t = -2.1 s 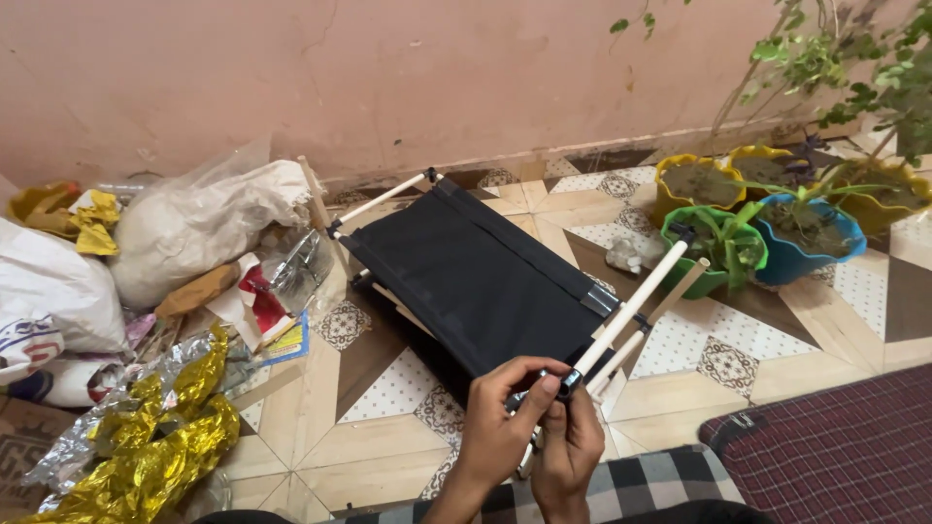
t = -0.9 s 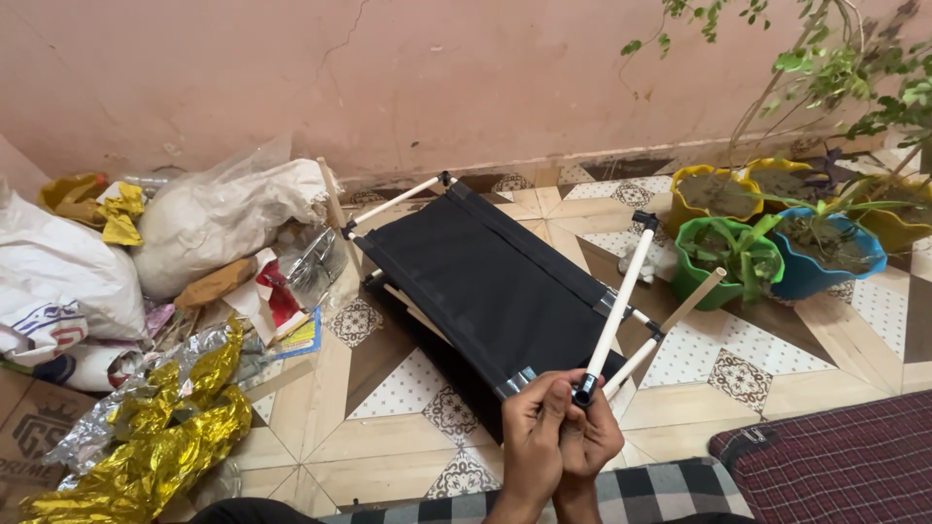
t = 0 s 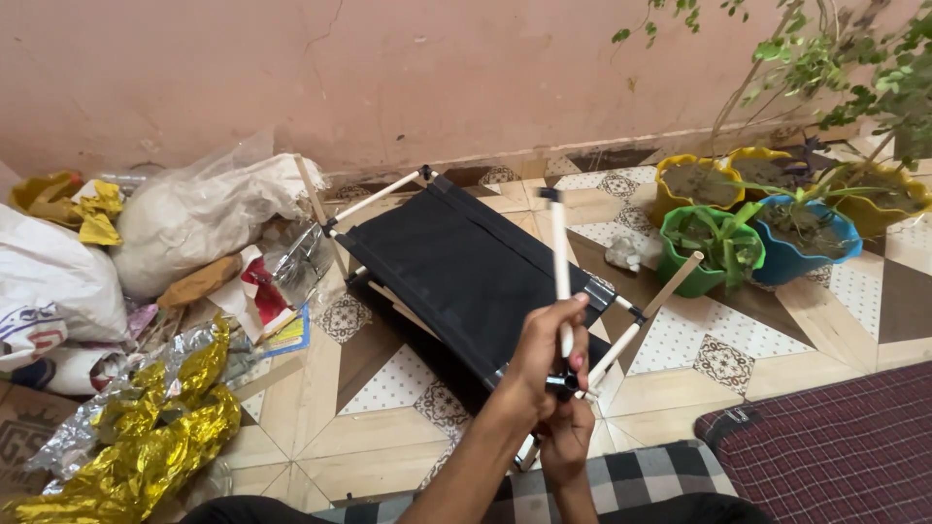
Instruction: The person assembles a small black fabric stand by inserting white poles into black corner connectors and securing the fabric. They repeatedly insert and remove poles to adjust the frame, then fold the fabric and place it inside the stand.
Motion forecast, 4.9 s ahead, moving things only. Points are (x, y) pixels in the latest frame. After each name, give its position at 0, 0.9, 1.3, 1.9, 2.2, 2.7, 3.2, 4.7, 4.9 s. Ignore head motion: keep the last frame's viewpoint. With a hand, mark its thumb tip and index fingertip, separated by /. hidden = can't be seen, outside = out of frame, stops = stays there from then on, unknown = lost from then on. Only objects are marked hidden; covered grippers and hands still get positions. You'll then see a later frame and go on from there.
white plastic pole: (562, 284) (486, 291) (536, 271) (493, 208) (427, 267) (428, 374) (395, 391) (398, 332) (497, 398)
black corner connector: (562, 383) (554, 381) (551, 380) (564, 345) (516, 366) (564, 427) (540, 467) (548, 479) (567, 467)
black corner connector: (550, 195) (414, 220) (513, 177) (413, 81) (323, 175) (289, 323) (234, 333) (334, 183) (510, 261)
left hand: (580, 293)/(581, 323) (539, 299)/(542, 318) (582, 300)/(557, 327) (513, 244)/(549, 270) (460, 297)/(492, 308) (489, 391)/(503, 389) (403, 412)/(447, 394) (384, 330)/(409, 336) (490, 396)/(513, 420)
right hand: (570, 408)/(543, 425) (546, 403)/(527, 389) (562, 403)/(536, 420) (559, 397)/(536, 416) (567, 402)/(557, 372) (565, 430)/(556, 400) (537, 422)/(528, 467) (555, 448)/(544, 429) (569, 409)/(548, 373)

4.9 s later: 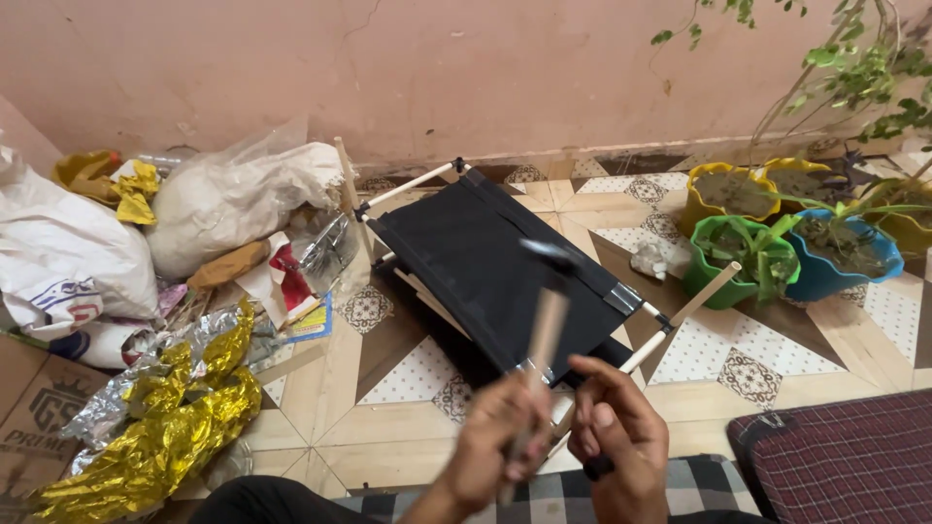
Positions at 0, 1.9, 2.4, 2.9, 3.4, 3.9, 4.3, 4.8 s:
white plastic pole: (530, 393) hidden (483, 450) (479, 449) (604, 469) (617, 484) (713, 451) (729, 441)
black corner connector: (599, 466) hidden hidden hidden (559, 481) (506, 469) (458, 390) hidden
black corner connector: (550, 258) (488, 416) (480, 390) hidden hidden hidden (452, 372) hidden
left hand: (524, 390)/(545, 415) (475, 413)/(504, 412) (493, 385)/(483, 389) (373, 317)/(368, 363) (546, 445)/(555, 476) (516, 426)/(510, 428) (453, 368)/(453, 366) (495, 324)/(516, 323)

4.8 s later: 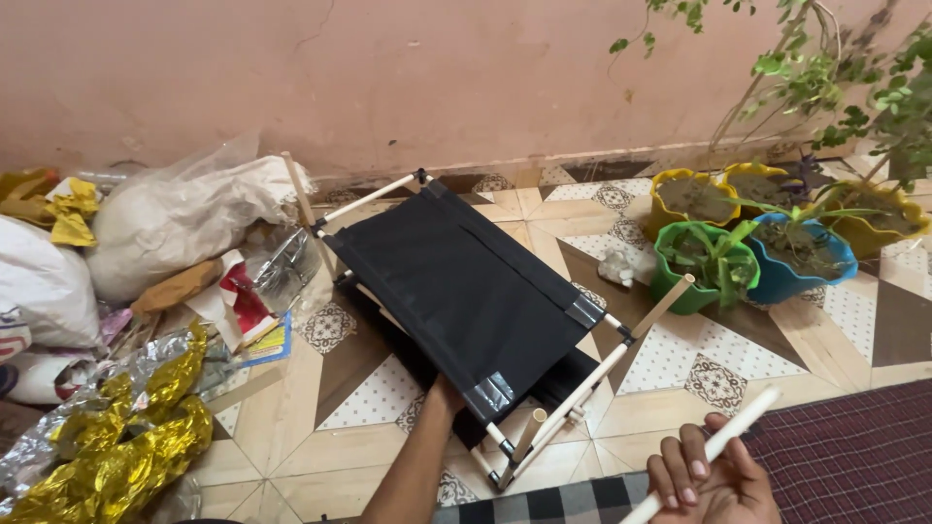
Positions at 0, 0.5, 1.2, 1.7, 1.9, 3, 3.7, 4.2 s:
white plastic pole: (696, 463) (688, 458) (477, 431) (396, 408) (391, 380) hidden hidden hidden
left hand: (462, 342)/(484, 340) (458, 345)/(487, 346) (415, 377)/(435, 380) (359, 370)/(381, 373) (361, 360)/(370, 360) (517, 437)/(545, 430) (538, 438)/(520, 416) (532, 443)/(526, 442)
right hand: (740, 442)/(709, 422) (727, 436)/(698, 410) (493, 464)/(494, 405) (512, 487)/(519, 432) (591, 456)/(594, 428) (620, 403)/(593, 396) (503, 405)/(506, 452) (513, 426)/(538, 458)

